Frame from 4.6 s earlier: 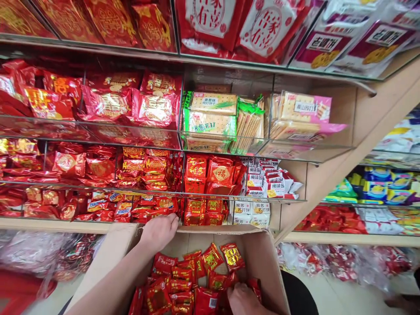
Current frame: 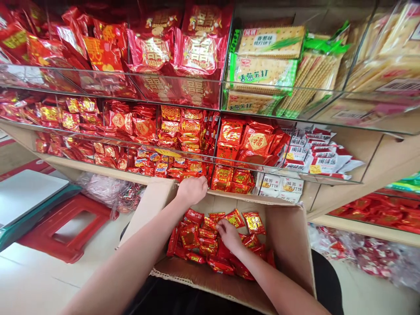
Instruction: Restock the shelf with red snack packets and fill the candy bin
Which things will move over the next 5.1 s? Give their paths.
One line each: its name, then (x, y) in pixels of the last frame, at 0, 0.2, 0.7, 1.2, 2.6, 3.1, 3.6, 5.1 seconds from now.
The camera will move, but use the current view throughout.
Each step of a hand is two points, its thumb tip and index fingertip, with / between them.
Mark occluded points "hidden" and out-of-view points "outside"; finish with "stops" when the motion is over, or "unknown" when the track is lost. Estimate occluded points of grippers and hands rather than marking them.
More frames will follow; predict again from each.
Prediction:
red and gold snack packet: (216, 220) (216, 216) (223, 210) (244, 181) hidden hidden hidden hidden
left hand: (206, 183)/(204, 184) (205, 181)/(204, 183) (222, 210)/(215, 195) (202, 176)/(202, 177) (196, 173)/(194, 180) (196, 173)/(194, 180) (196, 174)/(193, 180) (217, 200)/(218, 198)
right hand: (217, 225)/(218, 229) (226, 215)/(227, 221) (237, 211)/(236, 207) (252, 184)/(243, 178) unknown

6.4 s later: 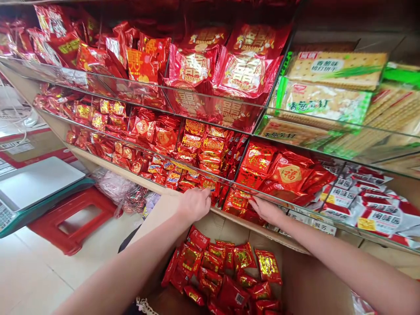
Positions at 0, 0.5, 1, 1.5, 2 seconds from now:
right hand: (250, 202)/(248, 197) (246, 188)/(240, 185) unknown

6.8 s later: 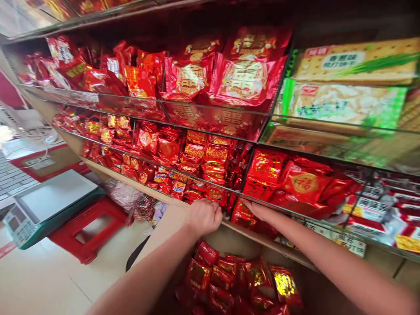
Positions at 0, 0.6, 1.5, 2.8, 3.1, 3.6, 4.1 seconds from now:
red and gold snack packet: hidden hidden (261, 299) (323, 244) (303, 230) hidden hidden
left hand: (220, 209)/(216, 214) (221, 209)/(217, 212) (244, 286)/(244, 256) (227, 206)/(226, 203) (227, 210)/(224, 210) stops
right hand: (242, 199)/(240, 194) outside/(241, 297) (271, 287)/(270, 293) (344, 262)/(326, 255) (306, 242)/(302, 240) (286, 228)/(289, 226) (281, 230)/(284, 232)

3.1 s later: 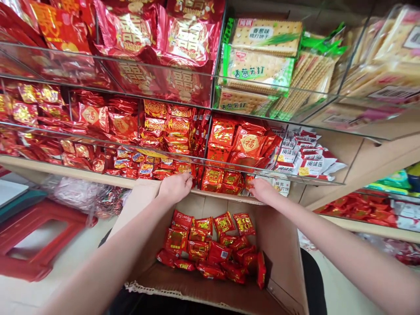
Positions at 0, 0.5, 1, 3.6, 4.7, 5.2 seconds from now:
open cardboard box: (213, 247) (213, 247) (213, 247) (213, 247) (214, 247) (227, 258)
red and gold snack packet: (249, 183) hidden hidden hidden (316, 218) (324, 220)
right hand: (252, 190)/(249, 190) (240, 185)/(242, 184) (236, 188)/(238, 188) (225, 173)/(225, 172) (300, 242)/(306, 219) (310, 245)/(311, 220)

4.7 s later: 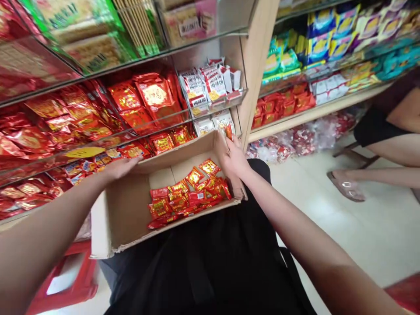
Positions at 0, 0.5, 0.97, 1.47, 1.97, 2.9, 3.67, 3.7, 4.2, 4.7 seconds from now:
open cardboard box: (167, 194) (172, 194) (172, 196) (172, 180) (173, 178) (177, 180) (173, 188) (173, 188) (170, 193) (170, 193)
red and gold snack packet: (228, 133) (231, 130) (222, 132) (219, 134) (220, 135) (219, 135) (227, 135) (227, 135) (210, 122) (173, 141)
red and gold snack packet: hidden hidden hidden hidden (181, 135) (179, 138) (151, 138) (152, 137) (169, 134) (144, 168)
right hand: (225, 155)/(225, 138) (229, 153)/(226, 136) (223, 151)/(219, 137) (219, 153)/(218, 141) (218, 153)/(219, 142) (219, 152)/(219, 141) (225, 153)/(225, 139) (225, 153)/(224, 139) (218, 132)/(216, 125) (178, 144)/(179, 141)

